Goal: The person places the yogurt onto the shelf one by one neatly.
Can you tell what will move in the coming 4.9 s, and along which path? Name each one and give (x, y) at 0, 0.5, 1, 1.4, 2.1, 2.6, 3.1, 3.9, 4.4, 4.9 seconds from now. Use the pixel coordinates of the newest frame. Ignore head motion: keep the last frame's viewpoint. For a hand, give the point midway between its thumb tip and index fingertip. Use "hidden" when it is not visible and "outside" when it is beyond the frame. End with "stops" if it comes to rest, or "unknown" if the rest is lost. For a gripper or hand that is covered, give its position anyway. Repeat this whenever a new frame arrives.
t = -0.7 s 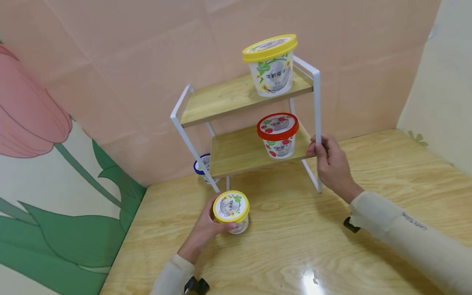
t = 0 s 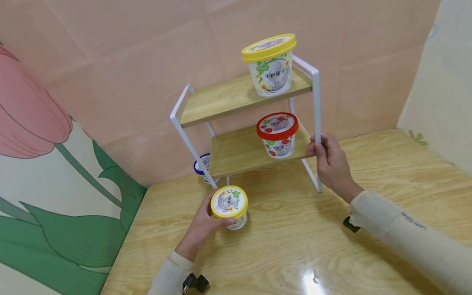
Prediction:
yogurt cup with yellow lid: (230, 206) (228, 203) (225, 199) (222, 197) (214, 191) (207, 185) (204, 177) (198, 162) (193, 151) (193, 149)
left hand: (236, 203) (234, 200) (231, 196) (227, 194) (219, 188) (210, 181) (208, 174) (198, 158) (191, 149) (190, 142)

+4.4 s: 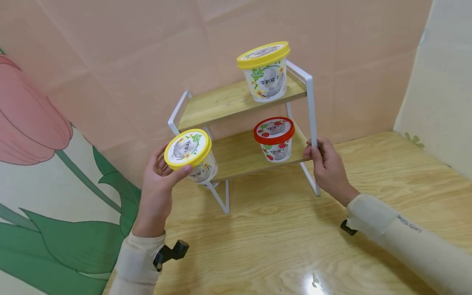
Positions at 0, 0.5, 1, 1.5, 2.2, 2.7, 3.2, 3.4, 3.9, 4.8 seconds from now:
yogurt cup with yellow lid: (191, 156) (191, 154) (184, 140) (180, 115) (194, 101) (203, 94) (208, 91) stops
left hand: (189, 154) (188, 147) (178, 136) (174, 113) (191, 92) (200, 83) (202, 81) (202, 81) (195, 83) (190, 160)

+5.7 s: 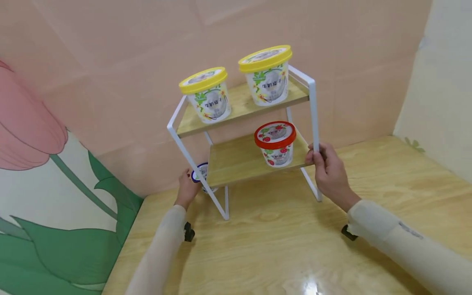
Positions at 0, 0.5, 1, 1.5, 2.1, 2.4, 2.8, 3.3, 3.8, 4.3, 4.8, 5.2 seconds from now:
yogurt cup with blue lid: (201, 175) (203, 175) (203, 179) (203, 183) (202, 190) (202, 192) (202, 198) (204, 207) (204, 211) (203, 216) stops
left hand: (204, 175) (209, 175) (209, 177) (210, 181) (210, 187) (210, 189) (210, 194) (212, 202) (212, 208) (211, 212) (208, 210) (204, 212)

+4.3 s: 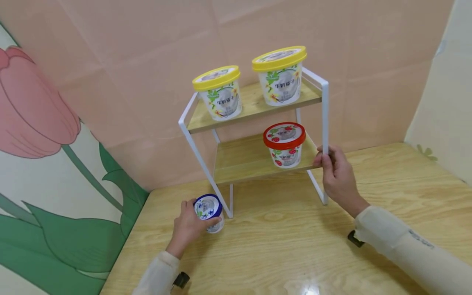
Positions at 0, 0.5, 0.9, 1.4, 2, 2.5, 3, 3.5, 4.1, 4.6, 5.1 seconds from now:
yogurt cup with blue lid: (209, 212) (209, 213) (207, 213) (207, 217) (211, 221) (217, 224) (226, 225) (229, 225) (232, 224) (236, 223) (237, 224)
left hand: (216, 210) (214, 208) (209, 209) (211, 216) (215, 219) (221, 223) (232, 223) (234, 223) (237, 222) (240, 222) (241, 221)

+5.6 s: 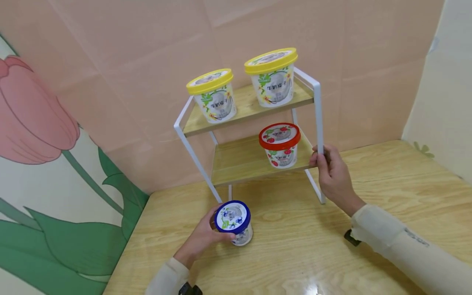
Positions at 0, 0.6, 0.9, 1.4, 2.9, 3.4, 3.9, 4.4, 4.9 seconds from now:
yogurt cup with blue lid: (234, 222) (226, 214) (224, 210) (224, 201) (228, 172) (235, 165) (238, 160) (237, 156) (236, 155)
left hand: (238, 219) (232, 211) (229, 207) (228, 198) (231, 170) (237, 161) (237, 156) (236, 153) (234, 153)

